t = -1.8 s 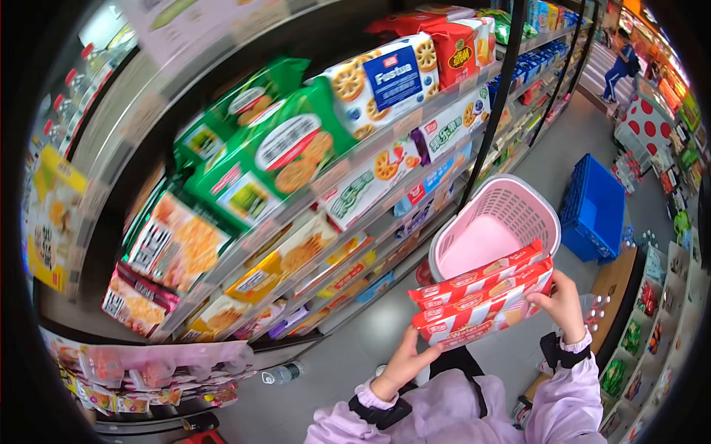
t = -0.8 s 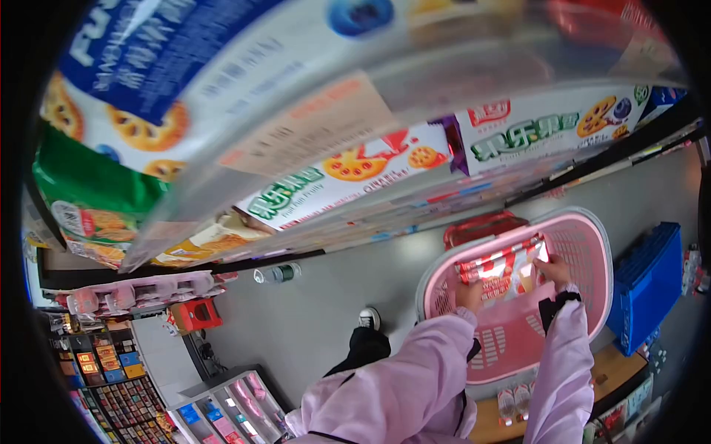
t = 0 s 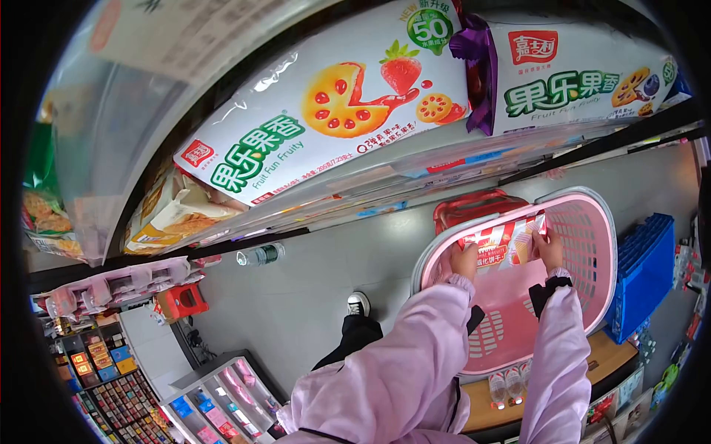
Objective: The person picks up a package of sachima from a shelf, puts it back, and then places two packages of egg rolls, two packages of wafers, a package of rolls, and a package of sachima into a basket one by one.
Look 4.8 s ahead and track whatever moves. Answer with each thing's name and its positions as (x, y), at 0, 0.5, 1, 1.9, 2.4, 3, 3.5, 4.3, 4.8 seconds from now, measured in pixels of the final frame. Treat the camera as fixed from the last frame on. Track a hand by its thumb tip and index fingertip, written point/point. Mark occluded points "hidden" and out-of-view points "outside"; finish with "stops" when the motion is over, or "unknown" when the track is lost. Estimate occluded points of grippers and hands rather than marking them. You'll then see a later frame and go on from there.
red-and-white striped wafer packs: hidden hidden hidden hidden (327, 217) (325, 209) (324, 209) (328, 227) (318, 250)
left hand: (475, 243)/(464, 234) (481, 301)/(482, 273) (253, 344)/(259, 333) (296, 272)/(301, 268) (304, 227)/(304, 224) (296, 204)/(301, 204) (298, 205)/(302, 204) (305, 228)/(306, 231) (296, 262)/(299, 264)
right hand: (532, 233)/(541, 229) (528, 295)/(544, 272) (308, 358)/(313, 349) (344, 277)/(346, 276) (337, 239)/(345, 228) (330, 213)/(343, 199) (334, 215)/(343, 199) (336, 235)/(349, 222) (327, 264)/(338, 248)

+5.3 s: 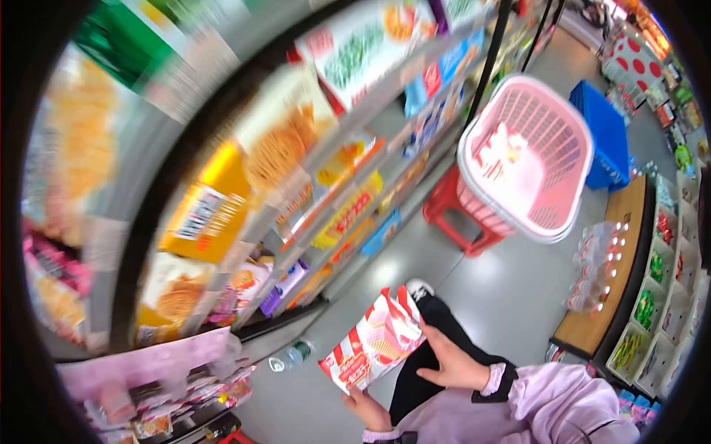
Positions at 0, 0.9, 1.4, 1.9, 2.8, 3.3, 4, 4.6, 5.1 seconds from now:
red-and-white striped wafer packs: (375, 342) (564, 132) (503, 138) (498, 146) stops
left hand: (348, 387)/(350, 381) (534, 174)/(530, 177) (509, 167)/(500, 170) (490, 172)/(488, 168) (511, 209)/(495, 194) (444, 278)/(431, 262) (335, 384)/(342, 373) (369, 312)/(371, 308) (360, 266)/(358, 269)
right hand: (421, 370)/(423, 326) (620, 171)/(611, 132) (539, 124)/(535, 125) (531, 131)/(527, 128) (509, 159)/(509, 181) (523, 145)/(524, 162) (441, 359)/(433, 348) (432, 292)/(437, 283) (414, 248)/(417, 239)

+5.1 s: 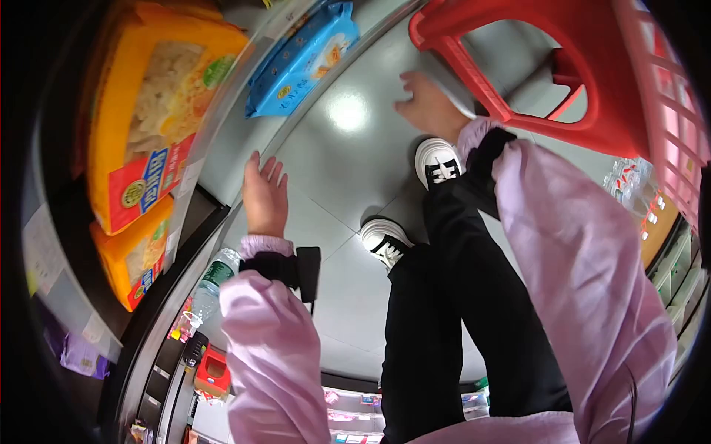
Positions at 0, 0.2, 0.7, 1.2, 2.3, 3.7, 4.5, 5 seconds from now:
blue egg roll packs: (302, 63) (302, 63) (304, 61) (288, 45) (243, 129) hidden hidden hidden
left hand: (253, 156)/(259, 152) (231, 121)/(239, 123) (262, 115)/(267, 110) (208, 98)/(213, 87) (202, 182)/(210, 164) unknown
right hand: (397, 103)/(404, 78) (365, 43)/(384, 28) (348, 42)/(358, 22) outside (271, 94)/(270, 71) unknown

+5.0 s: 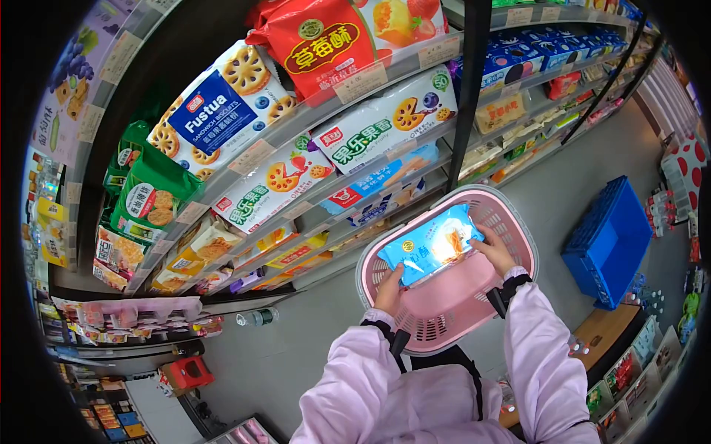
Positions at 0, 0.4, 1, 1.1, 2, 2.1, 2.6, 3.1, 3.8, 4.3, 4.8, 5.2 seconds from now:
clear red snack bag with tied top: hidden hidden hidden hidden (475, 191) (475, 191) (475, 191) (475, 191) (475, 191) (475, 191) (487, 191) (497, 191)
left hand: (401, 264)/(406, 262) (387, 340)/(394, 326) (320, 419)/(328, 409) (326, 423)/(332, 412) (563, 392)/(562, 380) (572, 381)/(569, 369) (596, 281)/(592, 274) (612, 231)/(604, 226) (587, 245)/(578, 239) (550, 221)/(547, 218) (520, 215)/(516, 212) (516, 227)/(515, 225)
right hand: (471, 242)/(474, 227) (456, 332)/(457, 315) outside/(377, 437) outside/(393, 443) (589, 417)/(590, 407) (594, 411)/(595, 400) (648, 326)/(646, 317) (666, 248)/(662, 240) (618, 207)/(610, 205) (549, 189)/(546, 193) (487, 185)/(489, 187) (485, 194)/(487, 198)

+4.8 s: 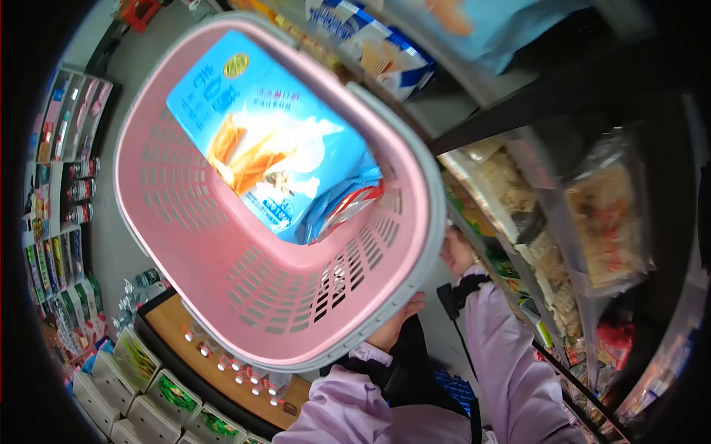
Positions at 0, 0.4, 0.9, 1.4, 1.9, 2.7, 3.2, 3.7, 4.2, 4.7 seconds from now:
clear red snack bag with tied top: (436, 226) (440, 244) (445, 271) outside hidden (125, 425) (52, 291) (49, 134) (110, 68) (192, 34)
left hand: (405, 295)/(410, 285) (387, 290)/(391, 286) (389, 324)/(388, 307) outside unknown
right hand: (446, 226)/(443, 229) (431, 225)/(426, 229) (459, 294)/(451, 290) outside unknown

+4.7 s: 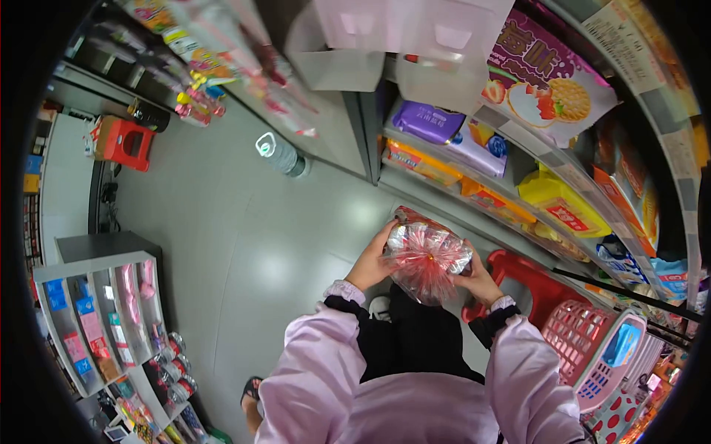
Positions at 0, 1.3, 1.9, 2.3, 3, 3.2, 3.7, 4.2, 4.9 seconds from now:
clear red snack bag with tied top: (424, 255) (407, 185) (407, 185) (407, 185) (407, 185) (407, 185) (407, 185) (407, 185) hidden
left hand: (405, 265)/(397, 220) (394, 203)/(376, 188) (398, 291)/(375, 262) (381, 382)/(363, 319) outside/(366, 419) outside/(398, 430) outside outside (608, 433)/(610, 425)
right hand: (449, 279)/(466, 242) (420, 212)/(440, 201) (424, 316)/(413, 299) (504, 384)/(497, 338) outside outside outside outside outside

